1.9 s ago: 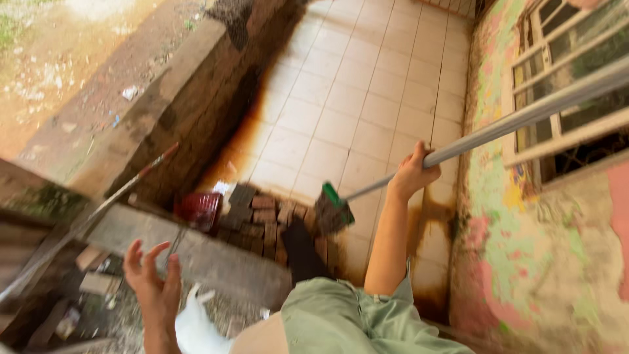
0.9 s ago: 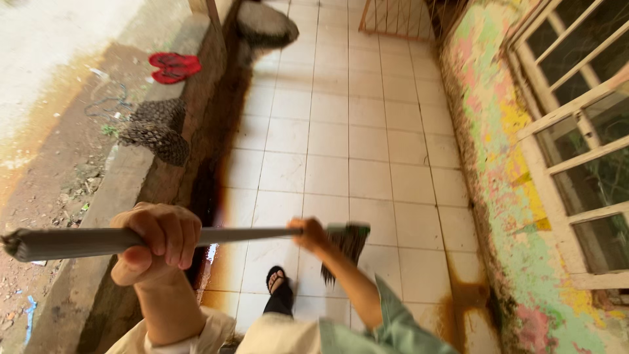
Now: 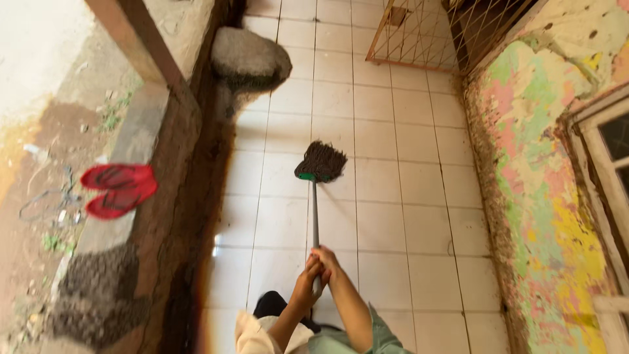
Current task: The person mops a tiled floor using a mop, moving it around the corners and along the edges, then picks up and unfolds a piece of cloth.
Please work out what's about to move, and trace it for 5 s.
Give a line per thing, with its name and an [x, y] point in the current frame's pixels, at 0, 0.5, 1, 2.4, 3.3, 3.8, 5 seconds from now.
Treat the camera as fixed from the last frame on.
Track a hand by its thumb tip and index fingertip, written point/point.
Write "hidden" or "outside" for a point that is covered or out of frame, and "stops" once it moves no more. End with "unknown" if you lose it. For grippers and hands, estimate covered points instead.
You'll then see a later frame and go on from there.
string mop with grey handle and green head: [316, 221] [318, 116] [330, 42] outside outside outside outside
left hand: [328, 270]/[321, 262] [327, 137]/[324, 138] [338, 50]/[334, 53] outside outside outside outside
right hand: [308, 248]/[308, 251] [312, 141]/[312, 145] [323, 68]/[323, 73] outside outside outside outside

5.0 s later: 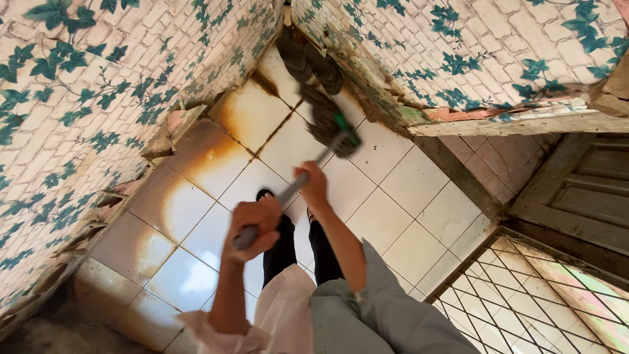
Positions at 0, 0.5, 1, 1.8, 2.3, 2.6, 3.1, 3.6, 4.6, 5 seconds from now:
string mop with grey handle and green head: [319, 160] [270, 177] [294, 221] [133, 270] [206, 203] [121, 285] outside [182, 248] outside [256, 278]
left hand: [277, 235]/[256, 233] [243, 283]/[228, 294] [248, 331]/[229, 330] outside [180, 319]/[174, 326] outside outside [160, 346]/[163, 351] outside outside
right hand: [295, 172]/[298, 174] [253, 194]/[258, 193] [268, 229]/[278, 231] [149, 279]/[160, 275] [234, 207]/[236, 210] [174, 283]/[182, 276] outside/[143, 343] [219, 236]/[224, 231] outside [273, 255]/[279, 249]

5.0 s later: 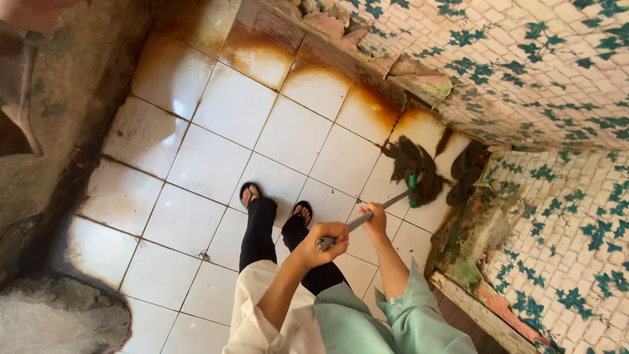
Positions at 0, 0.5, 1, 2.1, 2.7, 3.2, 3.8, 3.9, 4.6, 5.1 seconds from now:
string mop with grey handle and green head: [386, 205] [167, 146] [189, 168] [161, 161] [395, 261] [312, 197] [336, 271] [361, 284] [167, 268] [180, 289]
left hand: [344, 244]/[334, 243] [126, 260]/[108, 273] [41, 273]/[11, 276] [95, 268]/[81, 276] [355, 319]/[345, 315] [296, 316]/[290, 328] outside/[257, 348] [320, 346]/[322, 331] outside outside
right hand: [356, 202]/[365, 207] [173, 173]/[182, 169] [165, 180]/[179, 184] [138, 188]/[147, 183] [361, 247]/[367, 256] [279, 203]/[287, 202] [296, 260]/[302, 263] [328, 271]/[330, 274] [156, 263]/[166, 263] [148, 281]/[159, 283]

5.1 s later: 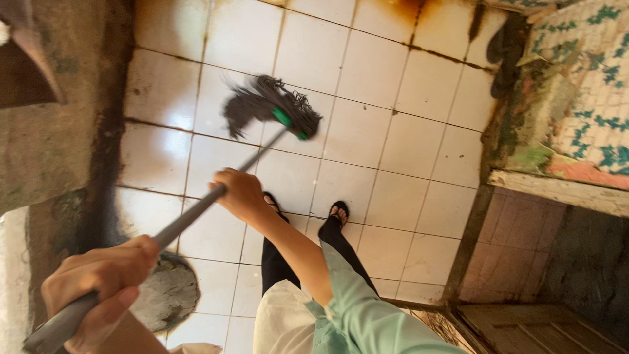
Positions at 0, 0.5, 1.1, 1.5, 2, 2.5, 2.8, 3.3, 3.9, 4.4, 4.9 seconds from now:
string mop with grey handle and green head: [248, 165] [427, 179] [215, 132] [320, 205] [427, 210] [199, 175] [167, 198] [320, 225] [207, 189] [91, 322] [94, 167]
left hand: [130, 292]/[101, 309] [397, 245]/[385, 245] [205, 253]/[205, 270] [269, 329]/[244, 330] [397, 260]/[388, 261] [196, 297]/[192, 314] [155, 323]/[147, 339] [272, 316]/[252, 314] [185, 321]/[176, 335] outside [106, 279]/[96, 295]
right hand: [209, 187]/[221, 189] [395, 190]/[402, 193] [199, 165]/[209, 165] [281, 218]/[289, 219] [393, 205]/[402, 212] [193, 192]/[204, 190] [160, 224]/[175, 220] [299, 226]/[308, 231] [213, 202]/[224, 202] [132, 340]/[136, 335] [150, 185]/[148, 185]

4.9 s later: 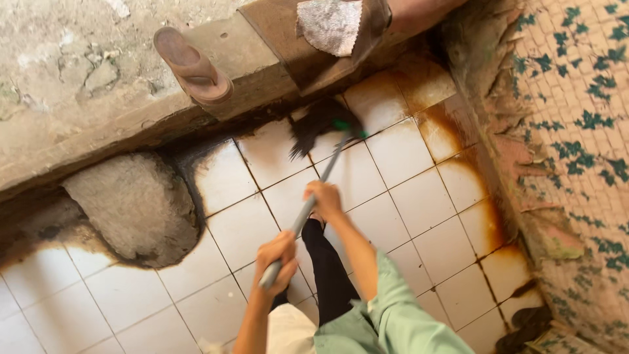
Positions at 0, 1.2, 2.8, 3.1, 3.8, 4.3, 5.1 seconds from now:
string mop with grey handle and green head: [325, 175] [330, 151] [412, 208] [363, 231] [394, 225] [389, 240] outside
left hand: [295, 261]/[280, 263] [305, 229]/[299, 210] [409, 299]/[402, 299] [350, 350]/[340, 353] [389, 314]/[382, 313] [380, 339]/[373, 345] outside
right hand: [308, 198]/[308, 197] [316, 183]/[314, 181] [391, 228]/[397, 218] [338, 247]/[339, 246] [367, 241]/[367, 244] [363, 253]/[366, 252] outside

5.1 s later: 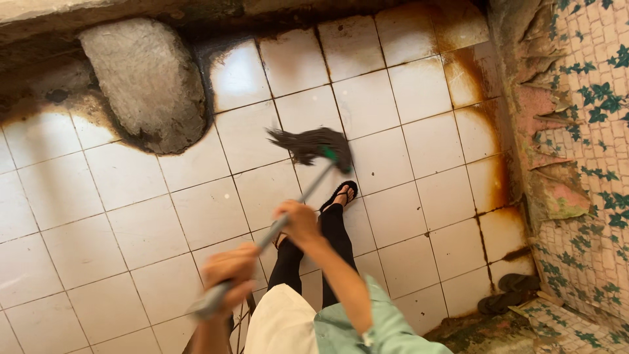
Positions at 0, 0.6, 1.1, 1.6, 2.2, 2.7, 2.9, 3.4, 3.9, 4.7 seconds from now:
string mop with grey handle and green head: [305, 197] [246, 164] [208, 191] [214, 187] [376, 217] [428, 230] [411, 196] [461, 214] [492, 191] [481, 179]
left hand: [253, 288]/[233, 282] [243, 258]/[229, 276] [183, 301]/[167, 321] [170, 302]/[155, 320] [334, 279]/[321, 272] [396, 281]/[391, 285] [405, 279]/[396, 290] [432, 229]/[420, 222] [472, 178]/[469, 178] [463, 176]/[456, 170]
right hand: [279, 216]/[279, 218] [249, 192]/[258, 192] [209, 223]/[216, 223] [205, 213]/[213, 217] [343, 217]/[343, 222] [383, 230]/[384, 233] [360, 202]/[365, 205] [413, 204]/[414, 209] [441, 186]/[443, 194] [427, 170]/[429, 177]

